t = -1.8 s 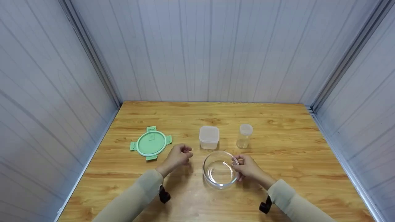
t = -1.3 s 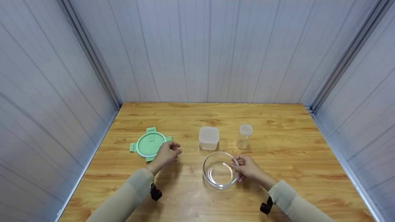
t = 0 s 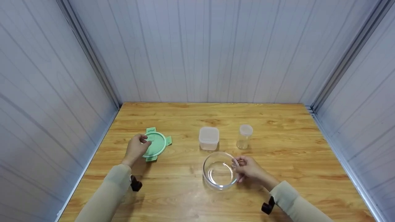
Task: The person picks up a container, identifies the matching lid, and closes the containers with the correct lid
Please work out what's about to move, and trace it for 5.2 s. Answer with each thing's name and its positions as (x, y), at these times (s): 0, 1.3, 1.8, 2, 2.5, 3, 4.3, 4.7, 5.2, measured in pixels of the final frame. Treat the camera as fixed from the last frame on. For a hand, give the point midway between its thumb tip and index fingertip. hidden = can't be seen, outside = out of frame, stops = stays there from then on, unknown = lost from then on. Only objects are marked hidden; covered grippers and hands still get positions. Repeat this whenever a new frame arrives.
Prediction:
left hand: (147, 139) (134, 142) (133, 143) (133, 144) (133, 143) (134, 144) (138, 146) (139, 144) (140, 141)

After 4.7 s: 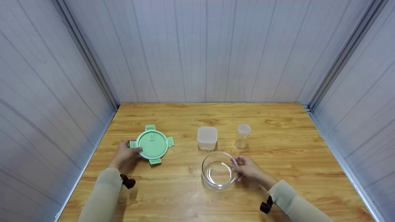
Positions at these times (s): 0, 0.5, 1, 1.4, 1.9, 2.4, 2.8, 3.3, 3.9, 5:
green round lid with four tabs: (152, 144) (153, 142) (153, 140) (156, 136) (161, 134) (167, 133) (172, 133) (179, 131) (188, 130) (207, 129)
left hand: (137, 144) (138, 142) (138, 140) (140, 137) (145, 135) (152, 134) (156, 133) (163, 131) (172, 129) (190, 128)
right hand: (230, 164) (229, 164) (229, 164) (228, 163) (231, 157) (232, 149) (232, 143) (234, 137) (235, 130) (229, 125)

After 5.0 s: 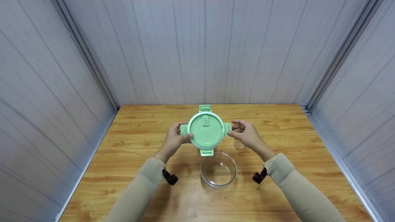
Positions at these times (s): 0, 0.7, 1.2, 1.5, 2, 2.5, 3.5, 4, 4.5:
green round lid with four tabs: (206, 130) (212, 133) (213, 134) (215, 134) (216, 135) (214, 140) (215, 143) (214, 145) (216, 150)
left hand: (190, 129) (196, 130) (197, 135) (197, 138) (197, 133) (197, 138) (199, 140) (198, 142) (198, 145)
right hand: (227, 126) (225, 129) (226, 132) (228, 133) (230, 136) (229, 140) stops

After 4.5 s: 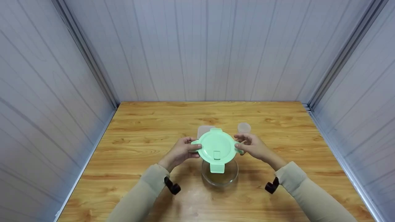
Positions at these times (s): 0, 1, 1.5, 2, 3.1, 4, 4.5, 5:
green round lid with four tabs: (217, 148) (219, 162) (219, 165) stops
left hand: (200, 143) (202, 156) (202, 159) (203, 160) (213, 154) (216, 153) stops
right hand: (233, 139) (232, 153) (231, 156) (232, 158) (231, 161) (231, 162) (235, 164) (234, 165)

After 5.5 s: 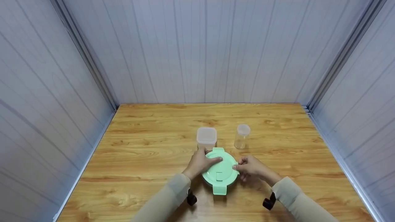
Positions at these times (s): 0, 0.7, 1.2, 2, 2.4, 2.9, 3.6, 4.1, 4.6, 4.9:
left hand: (215, 155) (214, 155) (209, 153) (202, 160) (203, 161) (204, 162) (198, 166) (200, 167) stops
right hand: (233, 167) (232, 166) (225, 157) (217, 155) stops

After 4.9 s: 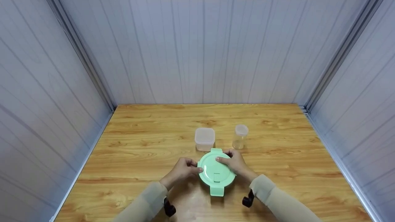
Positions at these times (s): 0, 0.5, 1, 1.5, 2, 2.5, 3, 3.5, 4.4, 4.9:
left hand: (200, 168) (200, 167) (201, 163) (202, 157) (202, 161) (202, 165) (201, 159) (206, 157) stops
right hand: (217, 156) (218, 155) (220, 153) (222, 159) (227, 156) (229, 158) (230, 161) (233, 164) stops

